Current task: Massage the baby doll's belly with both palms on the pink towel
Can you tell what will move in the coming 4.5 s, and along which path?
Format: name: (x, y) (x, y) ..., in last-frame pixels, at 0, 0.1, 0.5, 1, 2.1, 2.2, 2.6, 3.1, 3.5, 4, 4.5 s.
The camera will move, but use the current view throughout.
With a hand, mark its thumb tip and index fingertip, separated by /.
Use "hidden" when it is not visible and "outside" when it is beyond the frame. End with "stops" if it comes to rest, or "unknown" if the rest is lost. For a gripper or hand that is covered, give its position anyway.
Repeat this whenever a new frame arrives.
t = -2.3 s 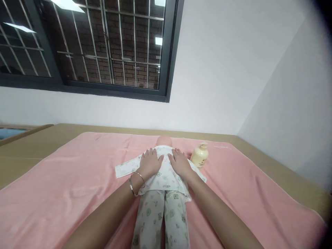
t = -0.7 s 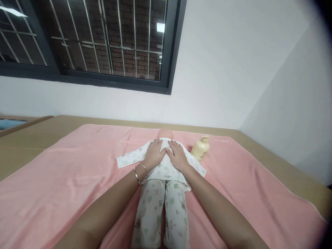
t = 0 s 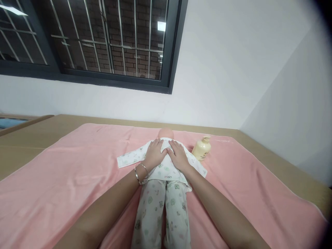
left hand: (165, 148)/(164, 141) (165, 148)/(164, 141) (165, 148)/(164, 141) (164, 148)/(163, 141) (163, 148)/(157, 142) (163, 149)/(157, 143) (163, 151)/(161, 151) (164, 154)/(165, 148) (163, 145)/(160, 141) unknown
right hand: (168, 148)/(168, 141) (168, 148)/(168, 142) (168, 149)/(168, 142) (166, 149)/(168, 141) (168, 147)/(171, 141) (168, 148)/(171, 142) (170, 149)/(168, 151) (168, 154)/(166, 146) (171, 145)/(172, 142) (168, 156)/(163, 149) (171, 147)/(171, 141)

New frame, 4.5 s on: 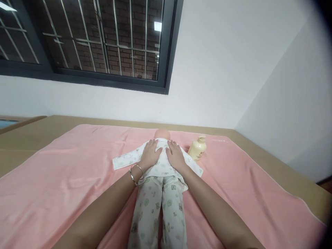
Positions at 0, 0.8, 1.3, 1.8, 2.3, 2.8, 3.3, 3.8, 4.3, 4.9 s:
left hand: (160, 148)/(158, 141) (161, 148)/(158, 141) (160, 148)/(158, 141) (161, 148)/(158, 141) (160, 148)/(158, 141) (158, 153)/(159, 154) (161, 154)/(160, 147) (161, 150)/(159, 143) (161, 147)/(161, 142) (161, 148)/(160, 141)
right hand: (167, 148)/(168, 142) (166, 148)/(168, 142) (166, 148)/(168, 142) (166, 148)/(168, 142) (167, 148)/(168, 142) (161, 156)/(157, 151) (164, 152)/(164, 145) (165, 147)/(166, 141) stops

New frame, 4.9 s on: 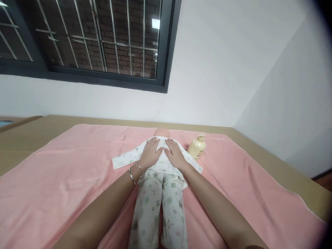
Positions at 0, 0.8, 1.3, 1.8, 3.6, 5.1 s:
baby doll in white patterned pajamas: (162, 165) (163, 165) (162, 166) (162, 165) (162, 167) (161, 173)
left hand: (161, 147)/(160, 140) (159, 145)/(160, 141) (154, 144)/(158, 140) (156, 144)/(157, 139) (153, 183)/(156, 183) (181, 134)/(187, 140)
right hand: (165, 148)/(165, 140) (165, 147)/(165, 137) (159, 154)/(159, 143) (161, 151)/(161, 141) (180, 184)/(173, 185) (201, 140)/(198, 136)

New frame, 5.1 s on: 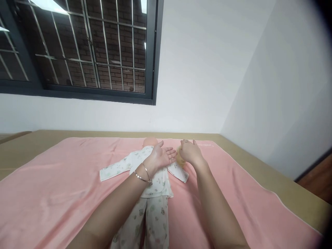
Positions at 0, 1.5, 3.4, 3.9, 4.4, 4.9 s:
left hand: (164, 142)/(172, 148) (159, 178)/(157, 150) unknown
right hand: (183, 147)/(182, 143) (154, 196)/(144, 173) (149, 203)/(167, 154) (146, 223)/(146, 167) (127, 213)/(148, 163) (143, 164)/(139, 154)

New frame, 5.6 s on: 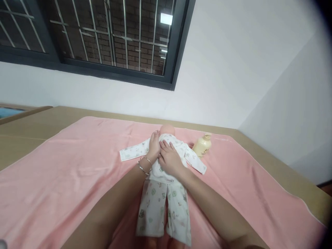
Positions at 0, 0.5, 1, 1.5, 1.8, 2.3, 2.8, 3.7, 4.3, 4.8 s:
left hand: (156, 132)/(159, 130) (158, 133)/(161, 132) (166, 138)/(168, 136) (166, 140)/(162, 135) (164, 138)/(158, 136) (166, 141)/(168, 139) (164, 139)/(158, 135) (162, 137)/(158, 135) (164, 138)/(161, 135) (166, 140)/(163, 136)
right hand: (159, 156)/(156, 146) (166, 151)/(171, 142) (170, 142)/(172, 136) (172, 141)/(173, 137) (177, 139)/(177, 143) (171, 143)/(168, 138) (172, 139)/(173, 137) (176, 138)/(173, 142) (173, 140)/(172, 137) (171, 142)/(170, 137)

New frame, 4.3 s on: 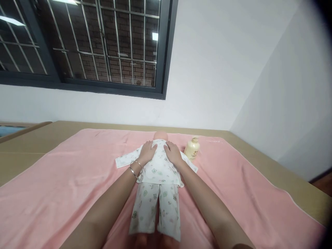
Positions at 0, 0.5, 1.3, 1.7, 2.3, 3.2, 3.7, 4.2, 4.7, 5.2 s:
right hand: (165, 145)/(164, 142) (163, 147)/(163, 143) (163, 147)/(163, 148) (163, 147)/(163, 143) (164, 146)/(163, 143) (164, 146)/(167, 142) (159, 154)/(155, 152) (163, 147)/(166, 143) (164, 147)/(166, 146) (164, 147)/(166, 146)

